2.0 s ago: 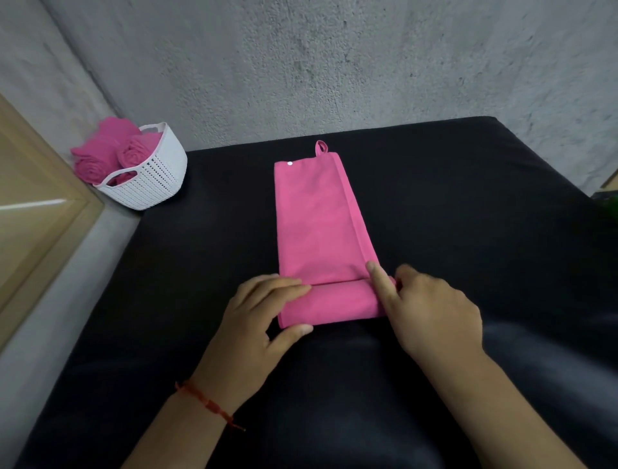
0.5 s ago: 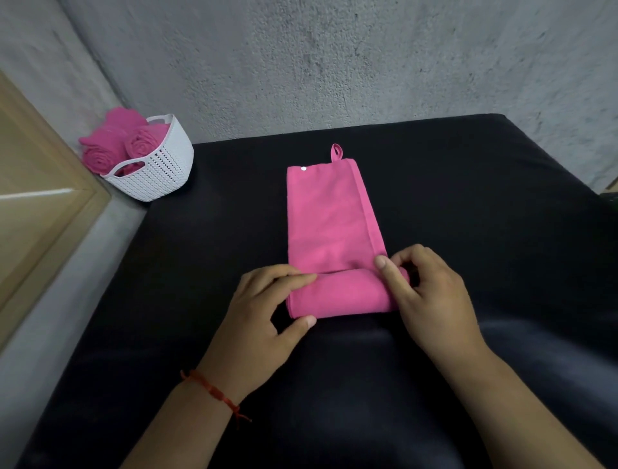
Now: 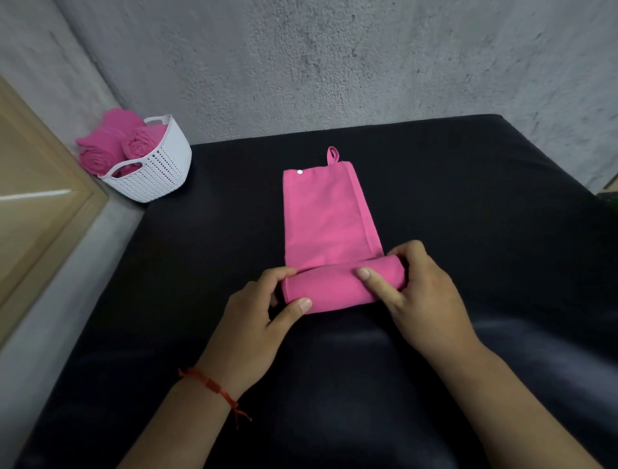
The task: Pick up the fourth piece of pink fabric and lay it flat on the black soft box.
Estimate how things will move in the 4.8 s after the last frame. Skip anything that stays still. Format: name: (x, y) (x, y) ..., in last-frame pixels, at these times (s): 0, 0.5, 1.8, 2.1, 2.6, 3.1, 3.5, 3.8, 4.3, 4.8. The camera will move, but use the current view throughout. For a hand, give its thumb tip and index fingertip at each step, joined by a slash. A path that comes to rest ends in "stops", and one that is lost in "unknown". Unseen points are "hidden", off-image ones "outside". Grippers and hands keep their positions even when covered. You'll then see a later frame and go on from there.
pink fabric towel with loop: (333, 244) (336, 255) (340, 273) (340, 272) (339, 268) (343, 281) (341, 277) (341, 274) (337, 300) (334, 295)
left hand: (306, 300)/(297, 270) (305, 294)/(307, 280) (307, 296)/(310, 290) (309, 342)/(311, 295) (311, 309)/(302, 287) (323, 326)/(310, 298) (315, 320)/(308, 281) (306, 293)/(306, 270) (288, 277)/(295, 319) (327, 335)/(305, 286)
right hand: (362, 272)/(389, 269) (387, 254)/(397, 289) (393, 264)/(396, 295) (392, 259)/(403, 282) (400, 256)/(407, 289) (403, 262)/(394, 281) (401, 257)/(404, 283) (388, 262)/(385, 275) (386, 276)/(388, 297) (387, 264)/(388, 294)

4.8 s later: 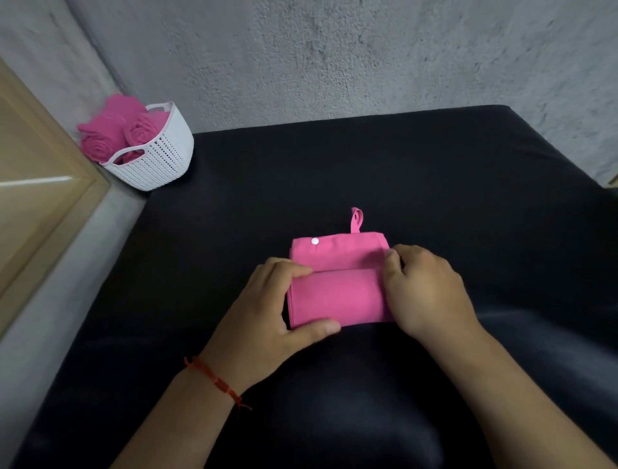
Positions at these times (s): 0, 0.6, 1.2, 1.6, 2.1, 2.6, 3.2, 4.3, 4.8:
pink fabric towel with loop: (339, 283) (338, 300) (341, 301) (341, 321) (344, 321) (339, 330) (344, 274) (305, 252) (363, 301)
left hand: (332, 323)/(310, 274) (308, 280)/(304, 306) (357, 334)/(331, 277) (343, 325)/(318, 308) (330, 360)/(315, 321) (340, 375)/(342, 318) (341, 312)/(336, 227) (297, 291)/(288, 212) (331, 329)/(357, 262)
right hand: (393, 253)/(394, 284) (368, 267)/(373, 285) (370, 268)/(371, 280) (359, 362)/(351, 296) (358, 361)/(337, 291) (360, 361)/(344, 275) (352, 262)/(359, 226) (415, 237)/(415, 239) (374, 247)/(373, 251)

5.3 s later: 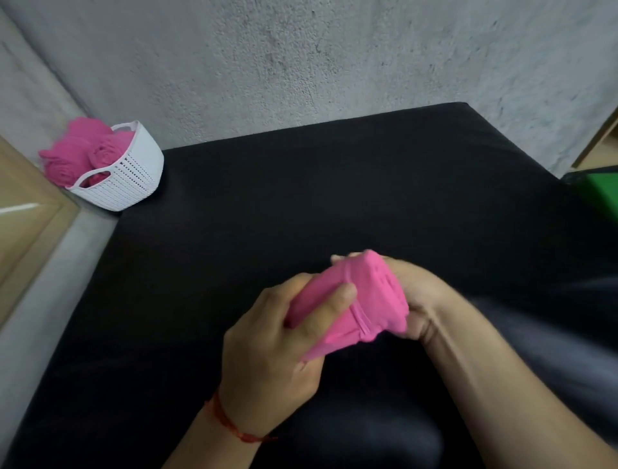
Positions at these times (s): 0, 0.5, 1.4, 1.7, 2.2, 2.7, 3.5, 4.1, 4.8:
pink fabric towel with loop: (350, 305) (334, 285) (310, 337) (327, 340) (318, 329) (307, 303) (312, 306) (300, 285) (290, 290)
left hand: (315, 315)/(337, 279) (329, 326)/(313, 245) (315, 298)/(300, 295) (328, 327)/(291, 341) (300, 301)/(294, 299) (293, 286)/(296, 277) (294, 290)/(286, 285) (270, 273)/(265, 261) (273, 273)/(263, 272)
right hand: (336, 265)/(332, 266) (325, 296)/(325, 293) (316, 258)/(301, 255) (314, 260)/(305, 260) (330, 274)/(323, 274) (319, 274)/(311, 264) (339, 273)/(329, 277) (334, 269)/(327, 253) (334, 245)/(318, 268)

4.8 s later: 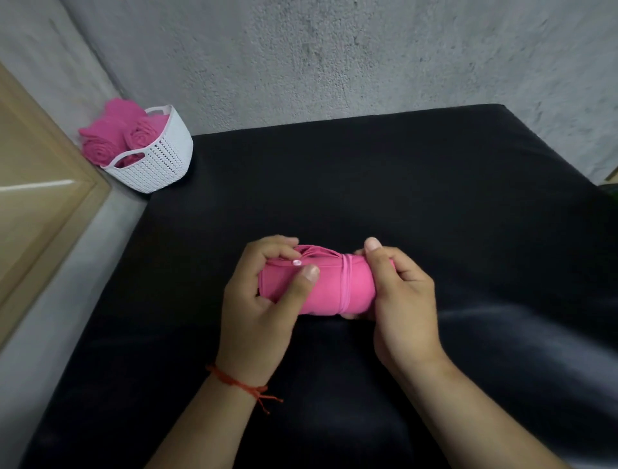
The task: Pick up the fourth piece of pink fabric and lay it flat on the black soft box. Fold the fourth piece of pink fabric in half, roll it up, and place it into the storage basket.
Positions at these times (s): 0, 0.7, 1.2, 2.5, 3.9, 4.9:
pink fabric towel with loop: (326, 282) (319, 290) (276, 269) (165, 74) (237, 139) (237, 139)
left hand: (312, 264)/(301, 263) (277, 242)/(286, 276) (197, 232)/(218, 252) (57, 242)/(58, 230) (91, 233)/(95, 226) (76, 217)/(79, 215)
right hand: (373, 241)/(354, 263) (370, 243)/(353, 258) (297, 265)/(302, 223) (112, 87)/(115, 55) (146, 96)/(150, 98) (141, 159)/(146, 158)

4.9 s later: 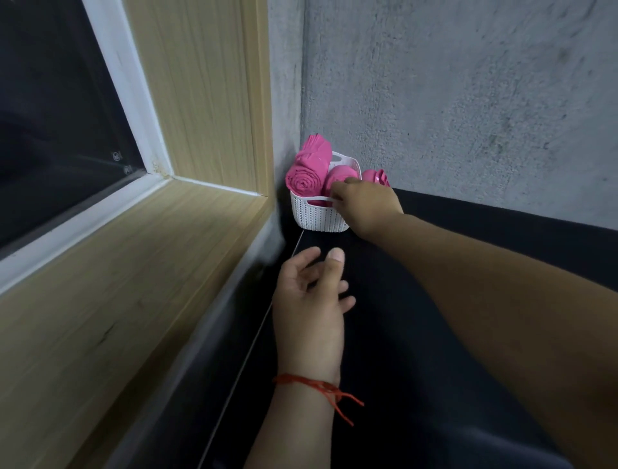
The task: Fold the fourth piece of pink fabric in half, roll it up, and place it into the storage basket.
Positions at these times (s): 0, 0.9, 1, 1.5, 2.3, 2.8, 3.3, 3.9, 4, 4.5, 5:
pink fabric towel with loop: (376, 178) (376, 178) (376, 178) (376, 178) (396, 197) (502, 359) outside hidden hidden hidden hidden
white plastic storage basket: (323, 203) (532, 408) (585, 444) outside stops
rolled pink towel with layered edges: (309, 165) (309, 165) (309, 165) (309, 165) (309, 165) (448, 379) outside hidden hidden hidden hidden
rolled pink towel: (340, 178) (340, 178) (340, 178) (340, 178) (340, 178) (340, 178) (340, 178) (471, 381) (469, 377) (479, 366) (570, 357)
left hand: (335, 251)/(324, 247) (439, 370)/(444, 367) (481, 387)/(489, 384) (546, 331)/(547, 332) (418, 229)/(413, 222) (491, 414)/(481, 400) outside outside outside outside/(524, 415) outside/(554, 406)
right hand: (338, 198)/(336, 196) outside outside outside outside outside outside outside outside outside outside

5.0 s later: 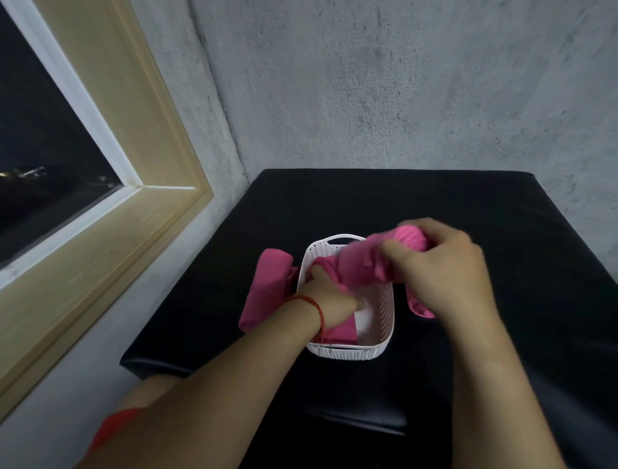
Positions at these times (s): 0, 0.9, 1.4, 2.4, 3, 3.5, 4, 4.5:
pink fabric towel with loop: (267, 288) (267, 288) (267, 288) (267, 288) (250, 278) (283, 265) (309, 287) (318, 297)
rolled pink towel with layered edges: (418, 305) (418, 305) (418, 305) (418, 305) (387, 257) (383, 248) (350, 287) (355, 300)
rolled pink towel: (379, 256) (375, 248) (358, 290) (364, 299) (364, 299) (364, 299) hidden hidden
rolled pink towel: (333, 302) (330, 302) (320, 301) (299, 309) (299, 309) (299, 309) hidden hidden
left hand: (360, 305)/(317, 270) (343, 314)/(345, 271) (331, 306)/(332, 283) (245, 243)/(251, 238) (298, 281)/(269, 276) (317, 228)/(303, 242) (324, 243)/(305, 258) (327, 246)/(332, 229)
right hand: (387, 243)/(395, 230) (364, 281)/(376, 241) (342, 331)/(349, 305) (408, 239)/(407, 233) (383, 266)/(408, 272) (384, 224)/(401, 232) (357, 255)/(378, 235) (349, 253)/(360, 228)

